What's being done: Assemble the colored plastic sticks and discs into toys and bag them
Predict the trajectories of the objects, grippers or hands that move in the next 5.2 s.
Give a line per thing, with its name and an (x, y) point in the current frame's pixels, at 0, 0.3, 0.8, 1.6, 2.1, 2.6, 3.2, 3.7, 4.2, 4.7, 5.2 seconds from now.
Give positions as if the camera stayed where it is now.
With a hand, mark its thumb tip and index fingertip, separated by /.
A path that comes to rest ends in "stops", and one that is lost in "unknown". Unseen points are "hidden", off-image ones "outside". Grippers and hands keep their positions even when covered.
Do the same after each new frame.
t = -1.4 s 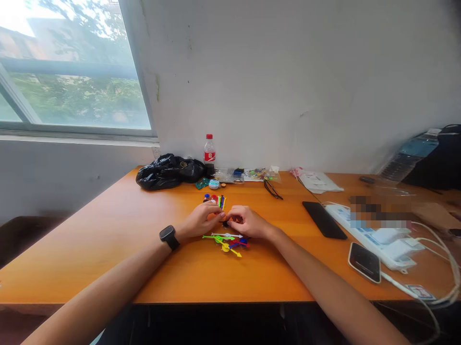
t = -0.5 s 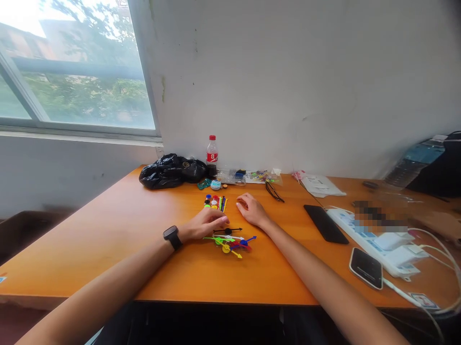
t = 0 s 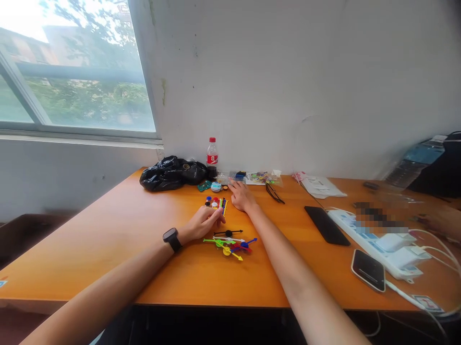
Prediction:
clear plastic bag: (227, 179) (228, 179) (238, 175) (231, 170) (236, 183) (238, 188) (229, 164) (227, 161) (228, 163) (221, 157) (229, 165)
left hand: (223, 208)/(224, 225) (222, 207)/(223, 219) (228, 164)/(225, 153) (220, 152)/(216, 157) (231, 161)/(224, 168) (231, 158)/(225, 169) (215, 139)/(212, 150) (212, 137)/(210, 148) (210, 139)/(208, 149) (202, 137)/(201, 147) (238, 188)/(233, 142)
right hand: (234, 194)/(227, 185) (237, 189)/(230, 177) (244, 158)/(246, 152) (239, 172)/(235, 164) (236, 175)/(237, 180) (234, 166)/(234, 172) (244, 160)/(247, 162) (243, 153)/(246, 149) (249, 157)/(248, 152) (244, 167)/(242, 153) (241, 161)/(240, 153)

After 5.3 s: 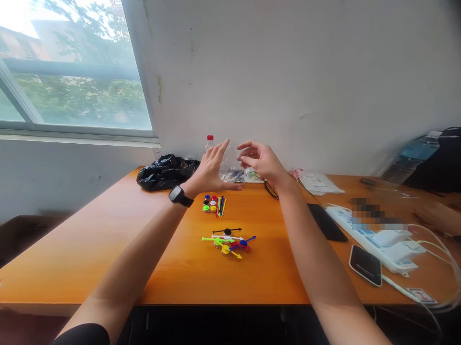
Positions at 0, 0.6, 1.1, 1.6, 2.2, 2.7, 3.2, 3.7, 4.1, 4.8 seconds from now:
clear plastic bag: (230, 165) (234, 168) (233, 167) (235, 169) (237, 170) (239, 173) (240, 173) (239, 172) (235, 172) (226, 170)
left hand: (241, 189)/(232, 139) (236, 190)/(232, 153) (228, 182)/(231, 148) (232, 182)/(240, 151) (232, 182)/(243, 151) (233, 185)/(246, 158) (233, 184)/(246, 157) (234, 181)/(245, 153) (229, 179)/(238, 153) (223, 180)/(226, 148)
right hand: (239, 159)/(238, 151) (246, 165)/(245, 153) (234, 155)/(242, 163) (241, 151)/(235, 160) (239, 149)/(224, 159) (237, 150)/(218, 161) (239, 145)/(219, 160) (239, 140)/(218, 155) (234, 145)/(219, 156) (235, 149)/(233, 158)

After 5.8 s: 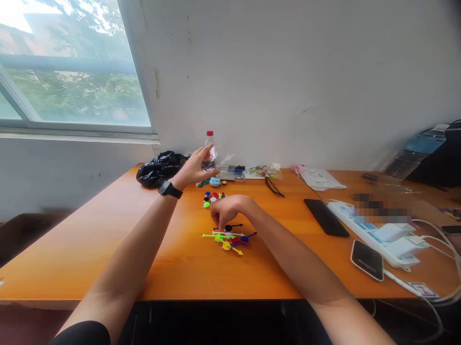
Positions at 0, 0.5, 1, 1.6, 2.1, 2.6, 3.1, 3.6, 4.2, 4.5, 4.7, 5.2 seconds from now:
clear plastic bag: (218, 159) (216, 157) (214, 159) (226, 161) (226, 158) (223, 157) (224, 154) (231, 164) (231, 165) (231, 165) (231, 166) (225, 153)
black stick-and-disc toy: (228, 228) (231, 213) (247, 154) (235, 164) (231, 164) (221, 168) (220, 169) (228, 186) (230, 178) (234, 182) (234, 178) (225, 173)
left hand: (220, 172)/(216, 145) (218, 168)/(212, 140) (222, 173)/(217, 145) (231, 174)/(230, 143) (229, 171)/(229, 139) (228, 169)/(227, 138) (231, 169)/(225, 136) (231, 196)/(240, 169) (232, 192)/(241, 174) (233, 195)/(242, 183) (234, 186)/(239, 180) (227, 178)/(231, 176)
right hand: (224, 234)/(222, 228) (226, 214)/(227, 212) (252, 154)/(252, 152) (238, 158)/(243, 157) (234, 156)/(237, 156) (232, 160)/(231, 159) (236, 152)/(235, 151) (246, 152)/(237, 151) (239, 161)/(240, 162) (240, 160)/(240, 162) (239, 156)/(238, 158) (229, 165)/(228, 166)

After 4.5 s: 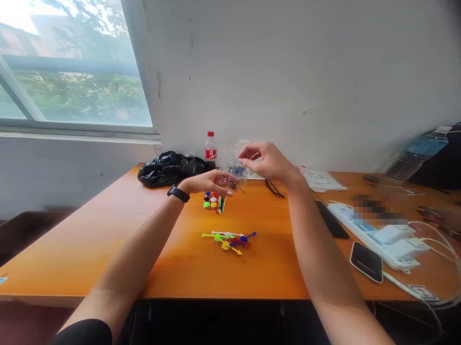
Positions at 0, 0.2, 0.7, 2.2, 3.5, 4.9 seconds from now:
clear plastic bag: (231, 166) (231, 167) (225, 154) (229, 160) (230, 174) (232, 171)
black stick-and-disc toy: (234, 183) (233, 179) (225, 174) (223, 175) (226, 186) (231, 182)
white stick-and-disc toy: (228, 234) (228, 234) (228, 234) (226, 223) (220, 175) (229, 174)
left hand: (233, 195)/(241, 184) (234, 187)/(238, 180) (227, 179)/(230, 177) (225, 181)/(227, 174) (227, 192)/(233, 181) (230, 186)/(235, 175)
right hand: (240, 161)/(240, 163) (239, 157)/(237, 159) (229, 166)/(228, 167) (227, 222)/(225, 219) (251, 140)/(251, 147) (239, 161)/(241, 165)

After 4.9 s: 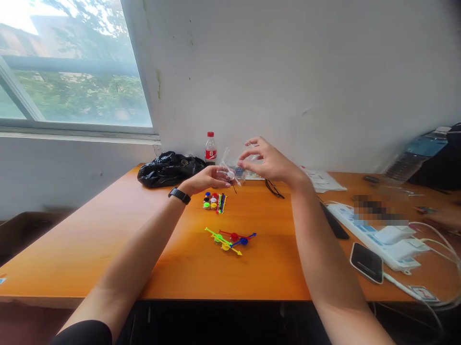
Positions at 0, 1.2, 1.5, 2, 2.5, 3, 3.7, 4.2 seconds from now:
clear plastic bag: (233, 172) (244, 180) (242, 170) (234, 167) (233, 167) (198, 169) (204, 181) (214, 186)
black stick-and-disc toy: (231, 182) (247, 188) (243, 175) (230, 176) (232, 177) (198, 186) (203, 195) (210, 198)
white stick-and-disc toy: (230, 174) (248, 192) (247, 177) (232, 180) (237, 181) (204, 189) (209, 197) (217, 203)
red stick-and-disc toy: (234, 237) (234, 237) (234, 237) (234, 237) (234, 237) (234, 237) (235, 232) (235, 189)
left hand: (230, 186)/(236, 175) (217, 158)/(221, 166) (226, 160)/(228, 161) (238, 184)/(240, 177) (243, 186)/(242, 185) (211, 188)/(210, 187) (218, 200)/(214, 197) (225, 207)/(223, 200)
right hand: (239, 161)/(241, 165) (248, 165)/(251, 168) (246, 162)/(249, 165) (240, 158)/(243, 161) (244, 152)/(245, 157) (237, 195)/(240, 199) (229, 226)/(234, 231) (238, 182)/(240, 180)

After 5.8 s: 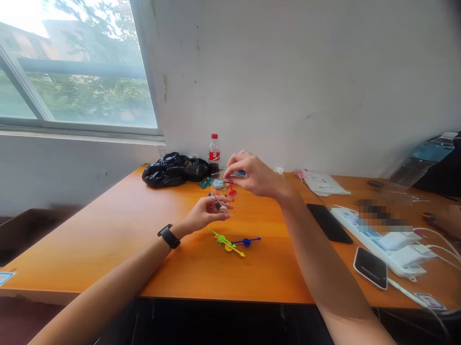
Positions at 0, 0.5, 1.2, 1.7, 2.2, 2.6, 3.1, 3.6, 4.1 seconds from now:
red stick-and-disc toy: (232, 193) (225, 200) (224, 206) stops
right hand: (228, 178)/(225, 183) (228, 181)/(230, 185) (226, 187)/(217, 188) (233, 178)/(226, 178) (232, 175)/(225, 172) (229, 172)/(225, 169) (236, 174)/(235, 176) (228, 175)/(224, 180) (226, 172)/(232, 179)

